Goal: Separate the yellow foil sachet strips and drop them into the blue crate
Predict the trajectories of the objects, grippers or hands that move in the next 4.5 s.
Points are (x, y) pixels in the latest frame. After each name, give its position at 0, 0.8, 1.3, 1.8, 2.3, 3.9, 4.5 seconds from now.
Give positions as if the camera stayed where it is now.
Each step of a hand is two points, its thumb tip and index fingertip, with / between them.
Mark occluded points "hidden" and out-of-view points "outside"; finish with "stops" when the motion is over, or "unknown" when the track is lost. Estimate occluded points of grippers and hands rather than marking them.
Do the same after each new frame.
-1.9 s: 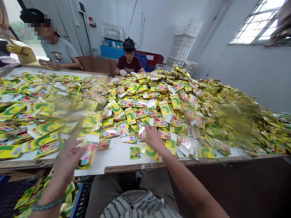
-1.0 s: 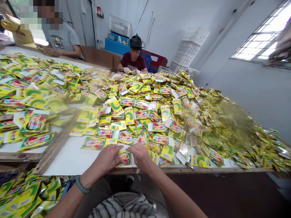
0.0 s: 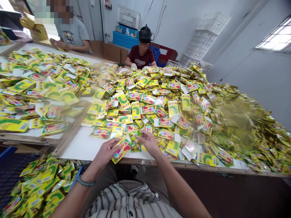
yellow printed carton: (121, 151) (122, 154) (122, 150) (119, 151) (118, 159) hidden hidden
yellow printed carton: (132, 129) (132, 129) (132, 129) (132, 129) (132, 129) (131, 133) (127, 139)
small yellow foil sachet: hidden hidden (139, 123) (139, 132) (132, 147) hidden hidden
left hand: (124, 143)/(124, 141) (125, 148)/(126, 145) (124, 144)/(123, 140) (123, 143)/(121, 140) (125, 149)/(125, 147) (100, 126)/(97, 125) (130, 136)/(125, 129)
right hand: (135, 137)/(139, 138) (133, 143)/(133, 142) (138, 129)/(136, 124) (138, 130)/(136, 128) (132, 142)/(130, 143) (130, 137)/(134, 128) (155, 140)/(154, 135)

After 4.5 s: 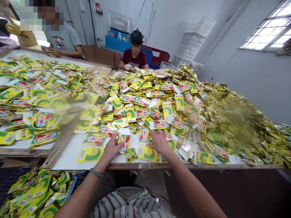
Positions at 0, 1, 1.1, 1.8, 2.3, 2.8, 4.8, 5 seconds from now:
yellow printed carton: (124, 144) (118, 159) (116, 162) (113, 156) (113, 161) (113, 164) hidden hidden
yellow printed carton: (144, 134) (144, 134) (144, 134) (144, 134) (144, 134) (144, 134) (144, 134) (139, 131)
small green foil sachet: (135, 128) (135, 128) (135, 128) (131, 134) (125, 145) (123, 150) hidden hidden
left hand: (126, 140)/(122, 133) (121, 152)/(121, 147) (120, 153)/(120, 148) (117, 148)/(115, 141) (117, 151)/(118, 144) (119, 154)/(119, 146) (105, 134)/(101, 124) (120, 144)/(118, 132)
right hand: (152, 142)/(151, 137) (128, 144)/(129, 145) (126, 146)/(127, 147) (135, 135)/(132, 132) (129, 144)/(129, 144) (124, 148)/(127, 151) (141, 142)/(141, 134) (143, 141)/(140, 136)

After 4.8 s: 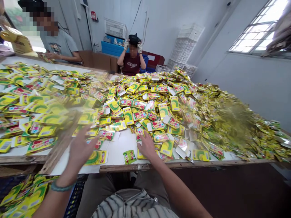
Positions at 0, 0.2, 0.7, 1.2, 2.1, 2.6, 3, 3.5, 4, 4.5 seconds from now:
yellow printed carton: (140, 133) (136, 132) (129, 137) (113, 147) (118, 148) (115, 155) (117, 157) (116, 159) (109, 157) (111, 161)
small green foil sachet: (129, 157) (129, 157) (129, 157) (129, 157) (129, 157) (129, 157) (129, 157) (128, 157) (127, 157) (124, 146)
small yellow foil sachet: hidden hidden (130, 130) (129, 132) (127, 139) (127, 139) (127, 141) (126, 145) hidden hidden
left hand: (103, 136)/(98, 127) (119, 146)/(116, 134) (120, 150)/(121, 136) (114, 145)/(111, 139) (125, 144)/(123, 139) (117, 148)/(118, 143) (121, 150)/(122, 144) (119, 153)/(120, 147) (112, 151)/(111, 141) (115, 153)/(116, 144)
right hand: (139, 143)/(139, 135) (141, 142)/(138, 137) (131, 144)/(129, 138) (132, 136)/(126, 132) (127, 139)/(127, 136) (129, 139)/(132, 138) (127, 139)/(132, 141) (125, 145)/(131, 146) (128, 156)/(130, 152) (125, 143)/(124, 143)

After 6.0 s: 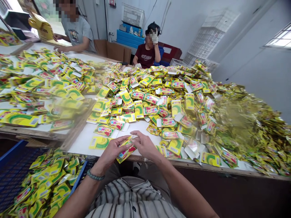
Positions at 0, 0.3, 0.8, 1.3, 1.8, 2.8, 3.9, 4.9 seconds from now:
yellow printed carton: (126, 151) (123, 151) (123, 155) (59, 90) hidden hidden hidden hidden
yellow printed carton: (100, 143) (100, 143) (100, 143) (100, 143) (125, 146) (121, 140) (119, 143) (119, 143)
left hand: (132, 145)/(133, 136) (128, 143)/(128, 136) (130, 145)/(132, 141) (85, 102)/(63, 87) (124, 139)/(116, 129) (127, 140)/(117, 128) (130, 128)/(126, 117) (117, 99)/(111, 92)
right hand: (132, 140)/(130, 135) (131, 144)/(132, 130) (130, 147)/(130, 134) (146, 136)/(145, 131) (144, 136)/(143, 132) (145, 137)/(146, 135) (148, 135)/(145, 134) (130, 99)/(128, 89)

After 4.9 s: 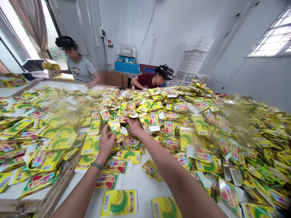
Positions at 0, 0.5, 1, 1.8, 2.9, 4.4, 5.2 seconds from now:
yellow printed carton: hidden hidden hidden (111, 175) (111, 175) (110, 182) (111, 182)
bunch of yellow foil sachets: (151, 171) (151, 171) (151, 171) (145, 183) (147, 186) (145, 185) (148, 179)
left hand: (114, 133)/(107, 125) (115, 143)/(109, 132) (131, 148)/(130, 137) (143, 180)/(141, 171) (139, 178)/(139, 176) (119, 187)/(124, 169) (116, 195)/(112, 172)
right hand: (129, 129)/(125, 117) (132, 131)/(130, 121) (139, 134)/(136, 132) (145, 185)/(147, 177) (149, 184)/(149, 172) (144, 185)/(145, 181) (148, 183)/(149, 174)

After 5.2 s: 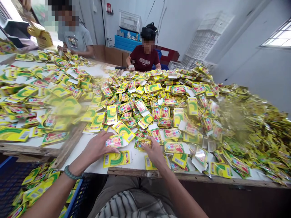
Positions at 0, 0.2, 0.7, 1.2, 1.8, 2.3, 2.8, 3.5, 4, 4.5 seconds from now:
yellow printed carton: (114, 142) (114, 151) (111, 152) (110, 148) (121, 153) (127, 154) (128, 155) (125, 163) (73, 119) (73, 119)
yellow printed carton: (124, 131) (124, 131) (124, 131) (124, 131) (124, 131) (124, 131) (124, 131) (124, 131) (124, 131) (132, 148)
bunch of yellow foil sachets: (143, 142) (137, 143) (128, 145) (140, 141) (139, 145) (137, 138) (137, 140) hidden hidden hidden
left hand: (118, 149)/(114, 136) (118, 145)/(115, 145) (116, 145)/(113, 146) (112, 143)/(112, 140) (120, 146)/(121, 144) (132, 152)/(132, 144) (133, 149)/(133, 143) (133, 154)/(133, 148) unknown
right hand: (143, 144)/(144, 139) (136, 142)/(137, 139) (130, 143)/(129, 138) (139, 141)/(138, 137) (138, 144)/(137, 141) (137, 140)/(137, 135) (139, 142)/(138, 141) (129, 155)/(128, 156) (155, 141)/(158, 131) (140, 134)/(141, 136)

